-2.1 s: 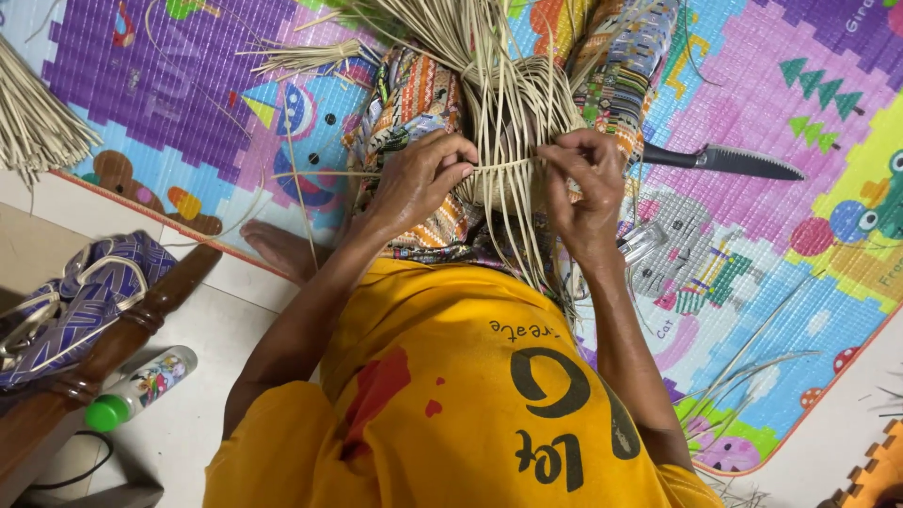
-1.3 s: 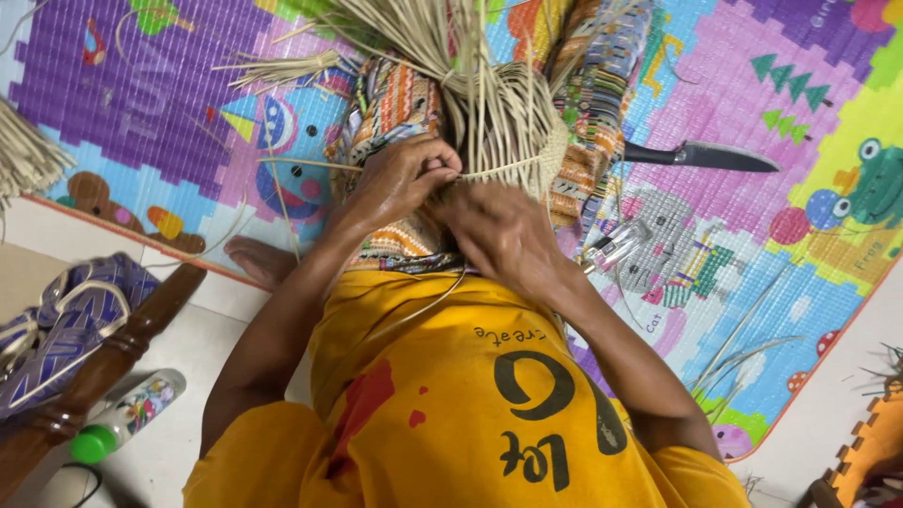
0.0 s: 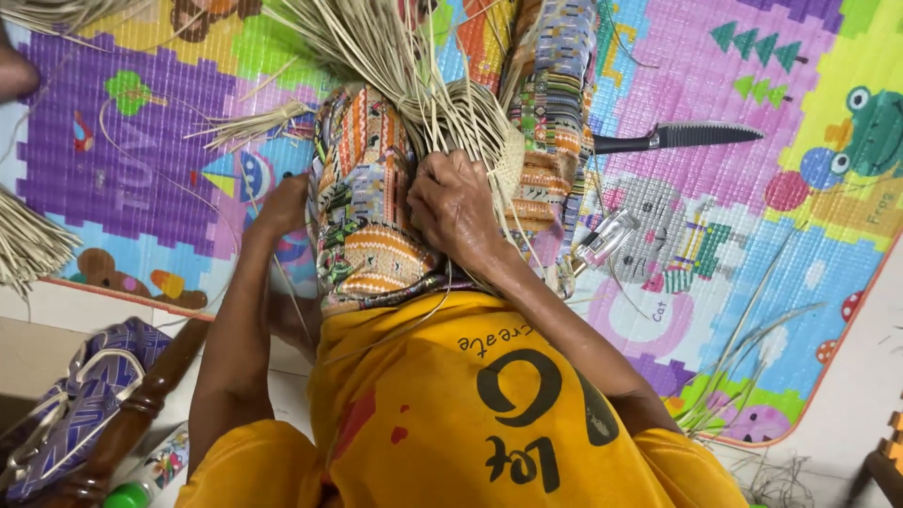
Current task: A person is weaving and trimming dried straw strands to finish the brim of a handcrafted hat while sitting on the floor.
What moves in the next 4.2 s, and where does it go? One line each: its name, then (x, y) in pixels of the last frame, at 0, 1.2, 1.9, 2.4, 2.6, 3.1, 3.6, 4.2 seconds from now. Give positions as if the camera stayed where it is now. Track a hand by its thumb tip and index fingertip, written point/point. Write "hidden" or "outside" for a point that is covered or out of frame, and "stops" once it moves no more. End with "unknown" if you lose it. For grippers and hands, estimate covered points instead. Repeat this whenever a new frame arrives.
partly woven straw hat: (477, 155) (469, 166) (466, 172) stops
left hand: (314, 202)/(317, 190) (428, 195)/(423, 172) (428, 198)/(429, 184) (439, 204)/(437, 138) (432, 191)/(446, 150) (434, 190)/(415, 155) (437, 196)/(441, 191) (444, 197)/(446, 194)
right hand: (412, 199)/(418, 205) (425, 206)/(437, 212) (438, 210)/(443, 219) (474, 199)/(478, 142) (449, 186)/(458, 157) (479, 143)/(479, 134) (452, 199)/(461, 195) (438, 201)/(450, 199)

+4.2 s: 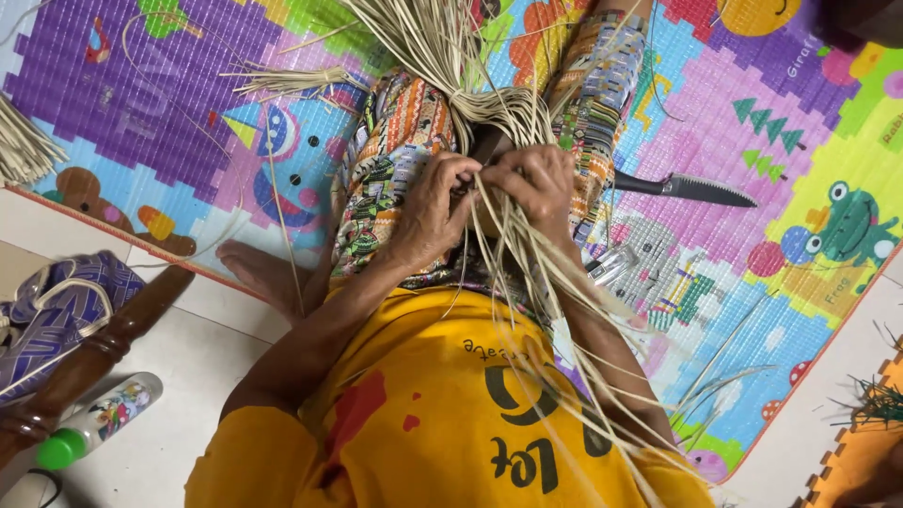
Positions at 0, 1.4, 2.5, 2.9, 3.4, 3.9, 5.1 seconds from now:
left hand: (478, 191)/(482, 187) (488, 185)/(491, 177) (471, 190)/(489, 138) (457, 181)/(498, 122) (468, 175)/(532, 124) (485, 184)/(498, 168) (513, 184)/(501, 184)
right hand: (472, 194)/(483, 194) (496, 206)/(503, 207) (552, 154)/(553, 148) (510, 184)/(526, 131) (508, 180)/(516, 129) (516, 195)/(513, 183) (518, 220)/(520, 205)

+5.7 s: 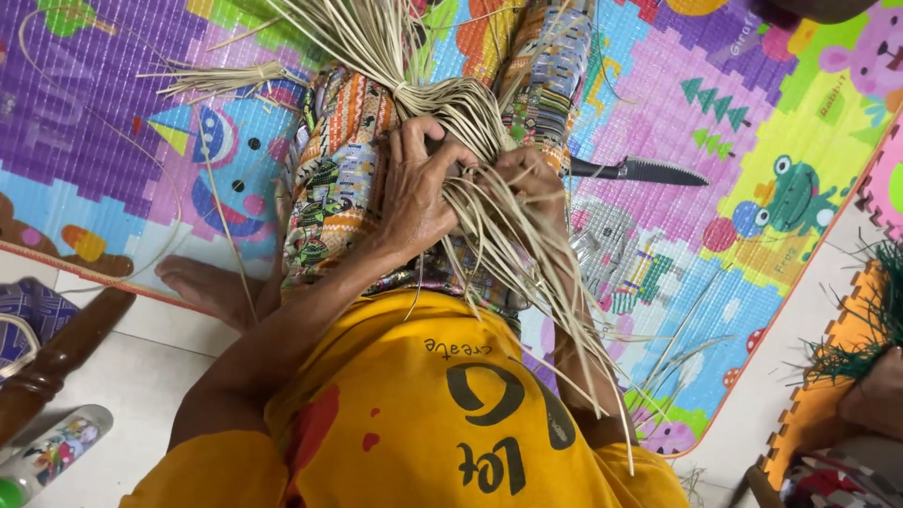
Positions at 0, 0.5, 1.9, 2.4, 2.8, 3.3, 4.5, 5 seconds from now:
left hand: (478, 176)/(467, 167) (465, 179)/(470, 164) (455, 186)/(476, 168) (468, 191)/(476, 166) (481, 183)/(476, 170) (467, 190)/(467, 161) (476, 179)/(484, 178) (454, 179)/(473, 163)
right hand: (484, 181)/(481, 178) (483, 173)/(483, 157) (484, 178)/(482, 172) (478, 169)/(482, 161) (490, 201)/(486, 198) (509, 176)/(496, 171) (494, 171)/(492, 172) (496, 176)/(489, 170)

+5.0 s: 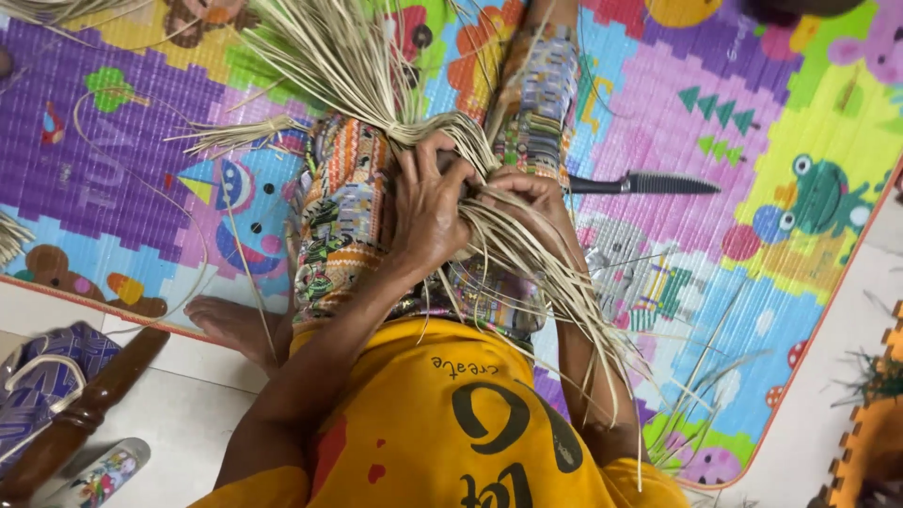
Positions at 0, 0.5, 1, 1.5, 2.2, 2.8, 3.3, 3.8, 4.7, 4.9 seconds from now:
partly woven straw hat: (463, 190) (475, 181) (477, 184) (454, 203) (469, 203) (470, 213) (468, 203) (455, 215) stops
left hand: (452, 202)/(466, 186) (484, 188)/(483, 176) (484, 179)/(490, 176) (433, 54)/(419, 64) (500, 277)/(504, 240) (504, 296)/(502, 282) (498, 203)/(496, 194) outside/(63, 211) (416, 225)/(400, 222) (416, 224)/(410, 224)
right hand: (486, 196)/(480, 191) (653, 131)/(653, 148) (433, 285)/(433, 238) (515, 378)/(503, 376) (531, 217)/(531, 207) (512, 203)/(509, 201) (490, 215)/(491, 210) (500, 204)/(497, 196) (496, 205)/(489, 196) (496, 201)/(488, 191)

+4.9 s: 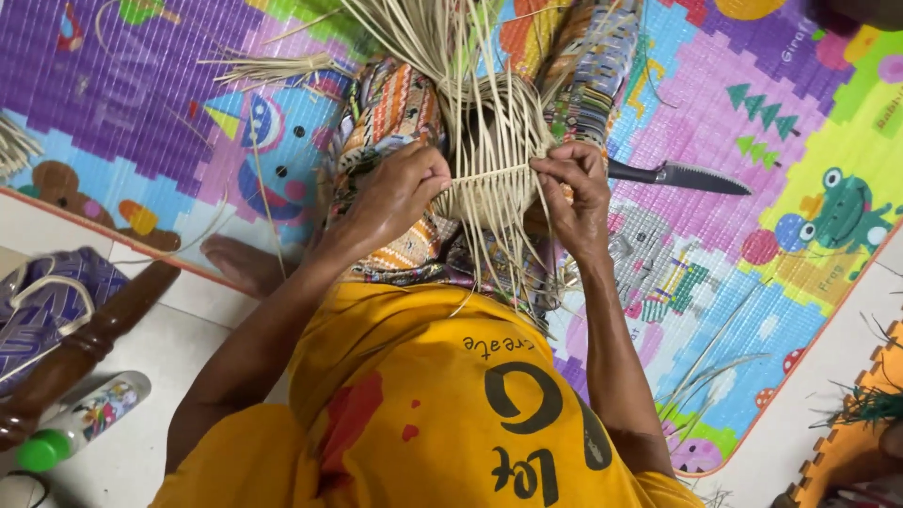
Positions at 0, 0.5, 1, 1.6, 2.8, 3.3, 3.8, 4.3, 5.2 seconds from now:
left hand: (446, 183)/(440, 182) (439, 178)/(450, 174) (439, 177)/(446, 176) (352, 13)/(337, 29) (348, 121)/(350, 113) (460, 174)/(467, 153) (460, 179)/(470, 151) (464, 183)/(491, 117) (465, 191)/(481, 136)
right hand: (539, 170)/(533, 158) (467, 162)/(467, 156) (458, 233)/(460, 233) (454, 173)/(460, 175) (484, 161)/(489, 161) (503, 230)/(533, 157) (465, 193)/(466, 188) (503, 163)/(504, 158) (497, 181)/(491, 160)

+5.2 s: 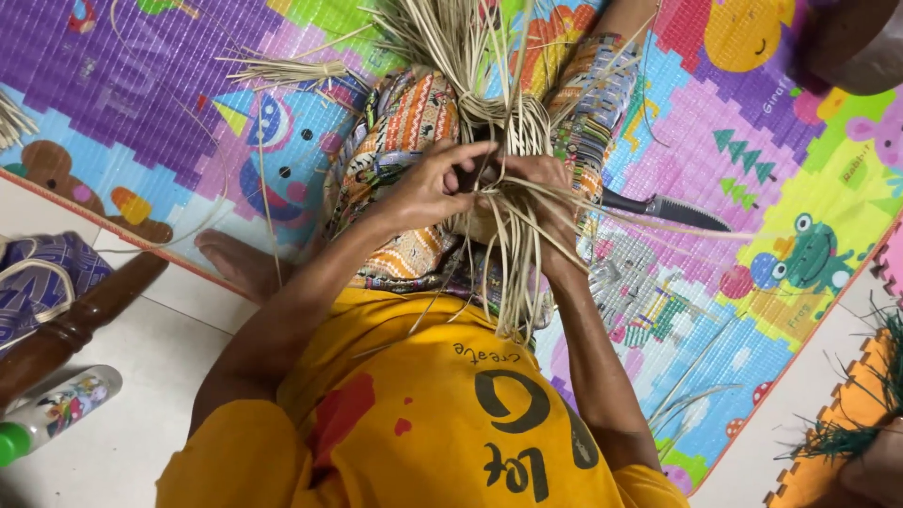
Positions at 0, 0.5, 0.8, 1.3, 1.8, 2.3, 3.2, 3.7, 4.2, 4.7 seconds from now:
left hand: (469, 197)/(487, 146) (463, 192)/(462, 155) (463, 192)/(469, 184) (466, 189)/(472, 190) (465, 191)/(471, 175) (475, 191)/(479, 189) (479, 187)/(486, 182) (479, 192)/(489, 179) (485, 188)/(488, 169) (494, 184)/(492, 159)
right hand: (501, 188)/(496, 168) (482, 185)/(479, 174) (478, 194)/(477, 195) (472, 199)/(476, 195) (476, 181)/(480, 183) (482, 203)/(493, 178) (494, 204)/(504, 217) (492, 188)/(499, 195) (498, 174)/(502, 179) (504, 174)/(501, 174)

